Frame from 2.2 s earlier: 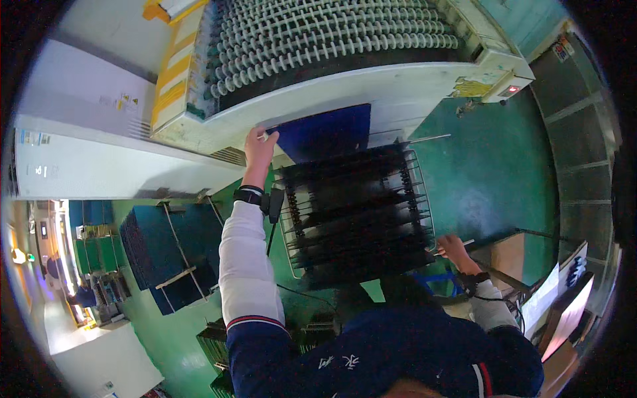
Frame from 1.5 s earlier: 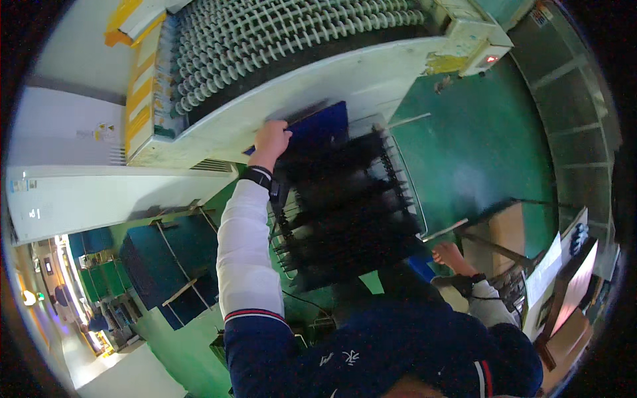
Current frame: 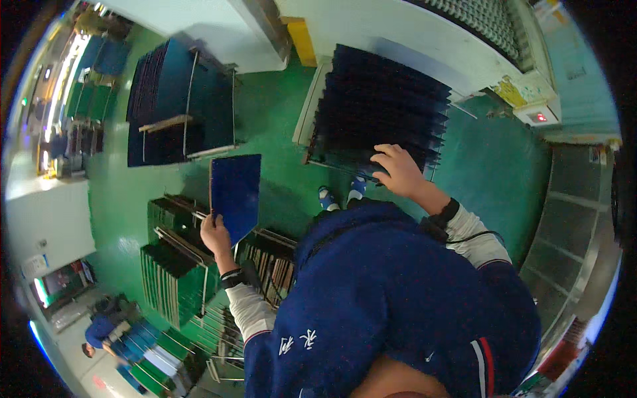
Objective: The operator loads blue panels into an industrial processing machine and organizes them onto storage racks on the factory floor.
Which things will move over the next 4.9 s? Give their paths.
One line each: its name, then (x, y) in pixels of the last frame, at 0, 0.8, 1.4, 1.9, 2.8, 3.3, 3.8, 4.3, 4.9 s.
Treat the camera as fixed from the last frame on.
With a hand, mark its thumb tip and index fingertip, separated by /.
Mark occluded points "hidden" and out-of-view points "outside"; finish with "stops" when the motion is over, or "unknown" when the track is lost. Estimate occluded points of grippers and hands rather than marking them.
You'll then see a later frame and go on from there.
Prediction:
dark blue copper-edged panel: (236, 194) (258, 224) (251, 218) (250, 217) (250, 202) (253, 194) (260, 186) (264, 173) (260, 159)
large teal panel: hidden (357, 123) (332, 106) (351, 105) (397, 114) stops
left hand: (219, 216)/(216, 219) (247, 240)/(244, 243) (240, 235)/(238, 236) (239, 234)/(237, 236) (234, 217)/(232, 217) (236, 208)/(234, 208) (243, 198)/(240, 203) (245, 182)/(243, 183) (244, 166)/(240, 165)
right hand: (376, 174)/(375, 160) (397, 151)/(402, 136) (412, 97)/(406, 89) (426, 99)/(421, 91) (447, 131)/(447, 138) (444, 146)/(451, 143) (441, 150)/(444, 146) (449, 147)/(446, 149) (448, 148)/(447, 149)

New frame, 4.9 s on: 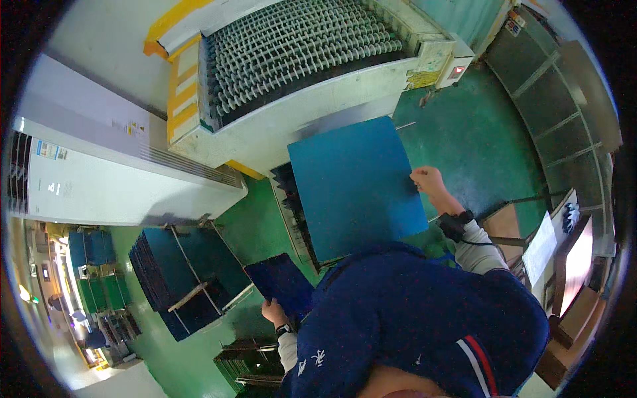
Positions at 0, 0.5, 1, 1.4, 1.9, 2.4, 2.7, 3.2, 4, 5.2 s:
dark blue copper-edged panel: (282, 285) (283, 279) (284, 280) (283, 278) (292, 298) (310, 318) (305, 310) (292, 299) (292, 300) (201, 202)
large teal panel: (357, 186) (354, 190) (359, 189) (348, 188) (345, 192) (331, 197) (325, 190) (323, 144) (320, 68) (363, 188)
left hand: (274, 298)/(270, 299) (275, 295)/(274, 297) (276, 291)/(276, 295) (276, 290)/(276, 293) (287, 315)/(289, 319) (306, 331)/(309, 332) (306, 325)/(307, 328) (293, 313)/(293, 315) (287, 316)/(290, 317) (193, 272)/(194, 260)
right hand: (411, 175)/(412, 176) (403, 176)/(408, 179) (406, 173)/(408, 177) (382, 160)/(386, 161) (303, 154)/(302, 139) (280, 159)/(283, 147) (276, 143)/(282, 137) (343, 47)/(341, 53) (370, 96)/(371, 98) (400, 125)/(398, 132)

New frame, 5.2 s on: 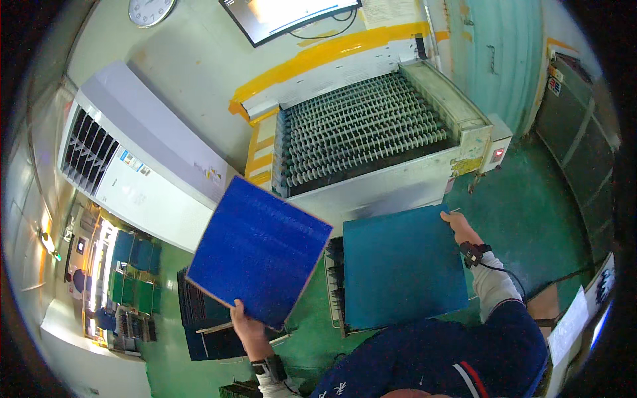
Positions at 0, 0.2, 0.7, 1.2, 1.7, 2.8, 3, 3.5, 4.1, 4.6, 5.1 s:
dark blue copper-edged panel: (260, 251) (307, 240) (374, 260) (388, 262) stops
large teal panel: (403, 267) (442, 299) stops
left hand: (237, 301)/(241, 293) (272, 284)/(278, 281) (334, 282)/(338, 279) (348, 277)/(350, 277) stops
right hand: (442, 211)/(440, 217) (439, 218)/(442, 222) (441, 229)/(438, 233) (442, 230)/(446, 234) stops

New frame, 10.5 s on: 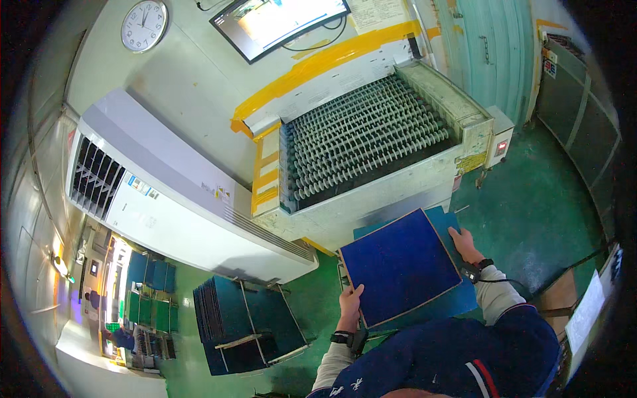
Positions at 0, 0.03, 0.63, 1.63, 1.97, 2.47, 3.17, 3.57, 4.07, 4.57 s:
dark blue copper-edged panel: (400, 268) (400, 268) (400, 267) (400, 269) (395, 269) (374, 244) (382, 185) (361, 144) (359, 134) (365, 128)
large teal panel: (457, 299) (457, 299) (457, 299) (457, 299) (457, 299) (457, 299) (457, 299) (405, 264) stops
left hand: (361, 286)/(362, 285) (361, 286)/(362, 285) (361, 286)/(362, 285) (359, 287)/(361, 286) (348, 287)/(351, 285) (330, 281)/(335, 276) (336, 242)/(344, 239) (348, 302)/(347, 302) (354, 319)/(350, 317) (356, 315)/(347, 311)
right hand: (450, 228)/(453, 232) (450, 228)/(453, 232) (450, 229)/(454, 232) (451, 229)/(453, 234) (444, 229)/(445, 235) (443, 228)/(448, 229) (439, 183)/(433, 182) (406, 144)/(404, 146) (394, 136)/(396, 141) (396, 140)/(395, 147)

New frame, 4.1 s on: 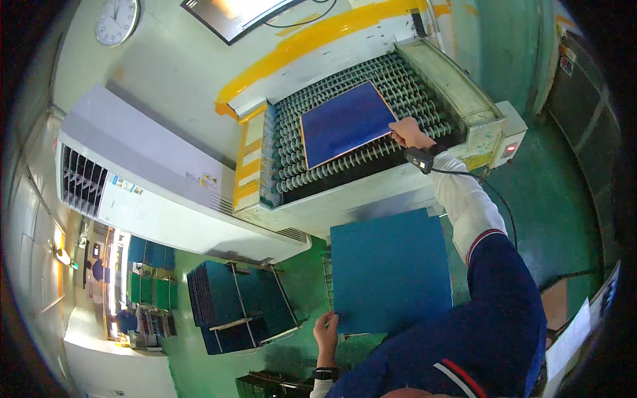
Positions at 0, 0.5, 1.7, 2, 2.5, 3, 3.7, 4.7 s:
dark blue copper-edged panel: (347, 123) (353, 121) (412, 92) stops
left hand: (335, 317)/(331, 314) (338, 313)/(329, 307) (336, 309)/(317, 300) stops
right hand: (389, 125)/(391, 131) (389, 133)/(387, 139) (506, 163)/(500, 170) stops

